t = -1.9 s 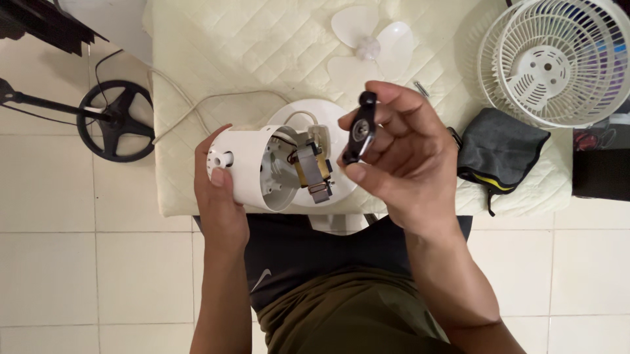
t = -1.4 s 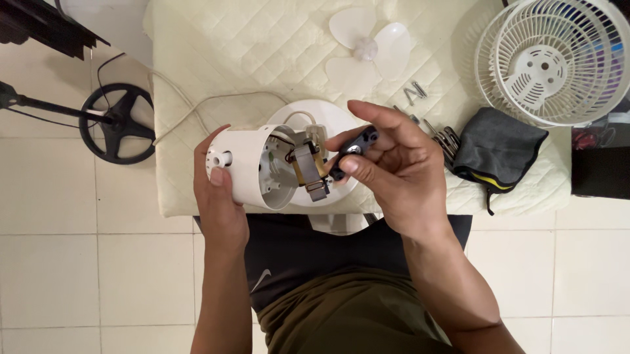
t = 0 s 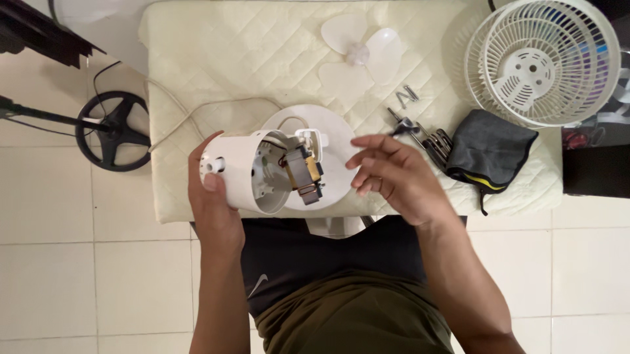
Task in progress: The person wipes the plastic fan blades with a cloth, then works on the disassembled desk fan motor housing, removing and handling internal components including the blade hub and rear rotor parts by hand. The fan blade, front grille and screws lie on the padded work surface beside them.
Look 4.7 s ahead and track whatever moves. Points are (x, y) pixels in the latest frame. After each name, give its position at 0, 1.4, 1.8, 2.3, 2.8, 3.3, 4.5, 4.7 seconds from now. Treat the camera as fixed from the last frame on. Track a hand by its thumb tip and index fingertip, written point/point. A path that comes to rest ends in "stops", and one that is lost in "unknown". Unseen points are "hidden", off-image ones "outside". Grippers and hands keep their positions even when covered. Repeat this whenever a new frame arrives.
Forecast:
black bearing bracket: (403, 127) (381, 149) (347, 238) (292, 234) (277, 188) (267, 178) (259, 176) (259, 176)
left hand: (205, 173)/(220, 136) (211, 175)/(201, 136) (307, 273)/(293, 239) (299, 252)/(287, 227) (215, 219)/(188, 197) (224, 174)/(218, 138) (214, 174)/(216, 136) (223, 172)/(219, 137)
right hand: (369, 163)/(356, 144) (388, 157)/(395, 142) (360, 236)/(354, 214) (297, 265)/(299, 206) (291, 222)/(289, 155) (278, 210)/(266, 148) (285, 223)/(274, 143) (320, 226)/(307, 143)

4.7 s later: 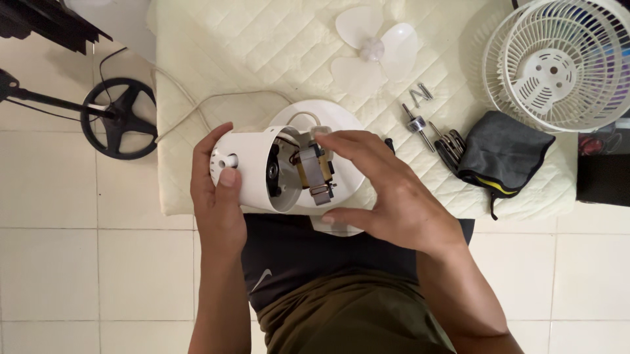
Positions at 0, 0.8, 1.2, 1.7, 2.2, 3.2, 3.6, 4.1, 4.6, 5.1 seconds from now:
metal rotor with shaft: (416, 124) (415, 120) (415, 126) (399, 167) (384, 167) (337, 171) (334, 169) (327, 165) (324, 168) (323, 170)
left hand: (232, 166)/(228, 129) (219, 165)/(217, 125) (219, 170)/(219, 128) (219, 172)/(219, 130) stops
right hand: (329, 224)/(319, 139) (410, 133)/(428, 116) (401, 125)/(415, 112) (421, 163)/(411, 153) (405, 166)/(398, 156) (354, 173)/(357, 162) (350, 172)/(355, 162) (345, 164)/(344, 152) (342, 172)/(343, 161) (339, 176)/(342, 163)

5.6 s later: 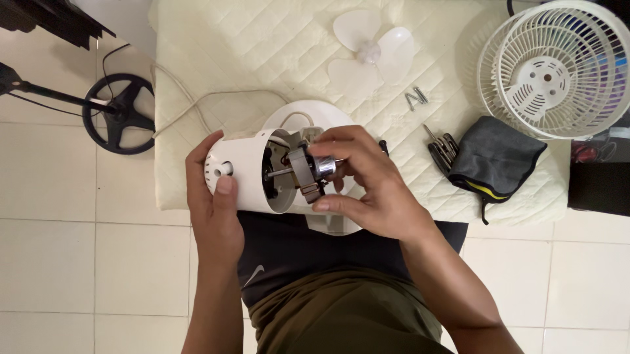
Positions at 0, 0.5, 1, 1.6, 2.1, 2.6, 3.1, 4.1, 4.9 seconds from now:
white desk fan body (motor housing with base): (250, 171) (250, 170) (252, 170) (264, 167) (282, 172) (290, 158) (280, 133) (304, 137) (291, 98)
metal rotor with shaft: (324, 165) (380, 160) (349, 176) (342, 187) (344, 190) (348, 186) (350, 179) (346, 174) (352, 167)
motor stator with yellow coil: (306, 173) (307, 172) (308, 173) (305, 182) (312, 184) (314, 179) (314, 160) (317, 166) (313, 135)
left hand: (225, 170)/(220, 135) (225, 168)/(221, 133) (228, 176)/(221, 135) (255, 147)/(259, 117) (277, 176)/(272, 120) (271, 128)/(280, 113) (245, 78)/(276, 82) (291, 135)/(283, 73) (308, 128)/(279, 45)
right hand: (320, 205)/(317, 155) (393, 128)/(383, 117) (316, 211)/(302, 134) (293, 220)/(321, 152) (293, 218)/(329, 161) (294, 215)/(334, 153) (288, 192)/(348, 139) (287, 189)/(359, 124) (300, 173)/(344, 111)

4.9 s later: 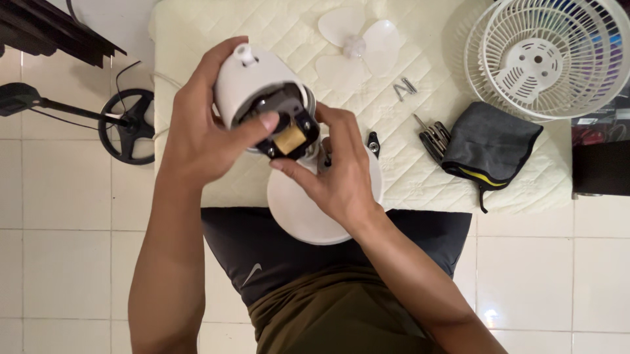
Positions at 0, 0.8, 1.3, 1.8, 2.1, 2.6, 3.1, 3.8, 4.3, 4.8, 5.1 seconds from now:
white desk fan body (motor housing with base): (258, 90) (238, 84) (247, 87) (251, 89) (252, 91) (272, 112) (279, 132) (292, 150) (301, 170) (299, 181) (302, 182)
metal rotor with shaft: (326, 157) (342, 141) (293, 118) (284, 122) (288, 118) (294, 141) (308, 166) (313, 182) (331, 208) stops
motor stator with yellow coil: (282, 126) (259, 108) (266, 110) (271, 111) (270, 113) (286, 140) (304, 162) (317, 176) (325, 197) (326, 207) (325, 211)
left hand: (274, 118)/(245, 41) (240, 95)/(220, 40) (250, 101)/(229, 45) (256, 101)/(232, 44) (256, 99)/(229, 46) (243, 109)/(241, 64) (299, 197)/(262, 87) (310, 210)/(279, 106) (309, 230)/(293, 127) (318, 241)/(286, 145) (320, 229)/(293, 146)
right hand: (275, 165)/(314, 102) (340, 150)/(347, 124) (303, 141)/(315, 124) (287, 145)/(296, 130) (294, 142)/(302, 125) (299, 164)/(311, 155) (315, 184)/(331, 182) (325, 193)/(341, 187) (313, 232)/(356, 169) (306, 227)/(349, 181) (304, 226)/(340, 173)

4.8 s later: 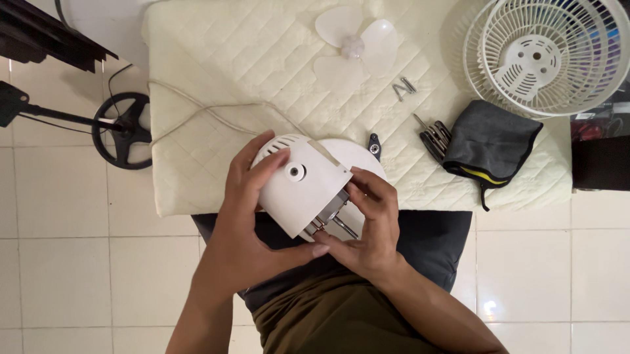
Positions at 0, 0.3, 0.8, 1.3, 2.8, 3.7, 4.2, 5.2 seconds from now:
white desk fan body (motor housing with base): (300, 187) (303, 188) (309, 191) (308, 188) (272, 106) (303, 160) (303, 160) (205, 103)
motor stator with yellow coil: (328, 211) (328, 217) (333, 222) (332, 217) (293, 140) (324, 188) (325, 189) (257, 122)
left hand: (323, 247)/(285, 152) (323, 235)/(292, 153) (321, 241)/(300, 160) (320, 236)/(290, 143) (283, 162)/(252, 54) (309, 209)/(289, 112) (308, 212)/(288, 115) (257, 155)/(158, 71)
right hand: (308, 232)/(350, 185) (306, 231)/(341, 177) (307, 233)/(342, 182) (308, 228)/(343, 180) (307, 159)/(302, 66) (346, 189)/(345, 183) (347, 184)/(347, 192) (385, 158)/(391, 145)

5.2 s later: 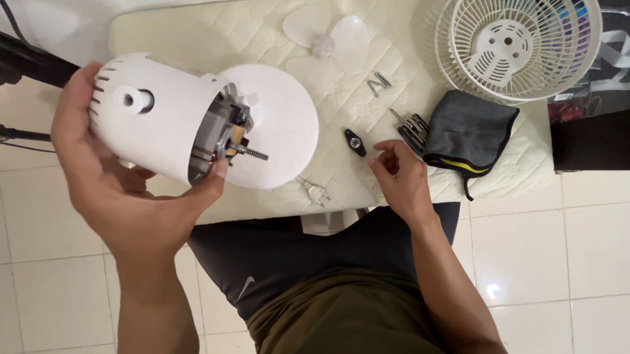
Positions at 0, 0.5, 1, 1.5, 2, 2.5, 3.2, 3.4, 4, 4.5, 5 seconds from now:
white desk fan body (motor housing with base): (162, 120) (165, 114) (174, 95) (184, 101) (185, 101) (183, 101) (250, 130) (252, 128) (253, 128) (258, 125) (260, 125)
metal rotor with shaft: (228, 145) (228, 145) (228, 145) (228, 145) (228, 145) (228, 145) (228, 145) (228, 145) (228, 145) (228, 145) (298, 156)
motor stator with yellow coil: (219, 135) (215, 121) (223, 98) (229, 105) (231, 106) (229, 106) (285, 148) (287, 149) (288, 148) (292, 145) (294, 143)
white power cord with plug: (313, 191) (313, 191) (278, 216) (285, 213) stops
left hand: (226, 168)/(106, 93) (217, 143)/(109, 93) (229, 125)/(119, 81) (236, 127)/(133, 80) (234, 129)/(138, 83) (233, 129)/(136, 79) (284, 169)/(211, 86) (282, 175)/(217, 81) (280, 184)/(217, 80) (283, 157)/(233, 61) (287, 157)/(234, 69)
right hand: (368, 156)/(373, 143) (328, 192)/(335, 171) (282, 235)/(281, 211) (321, 171)/(315, 164) (317, 173)/(310, 173) (315, 173)/(308, 172) (295, 181)/(314, 127) (278, 179)/(304, 114) (265, 181)/(293, 115) (268, 177)/(295, 116) (312, 175)/(320, 166)

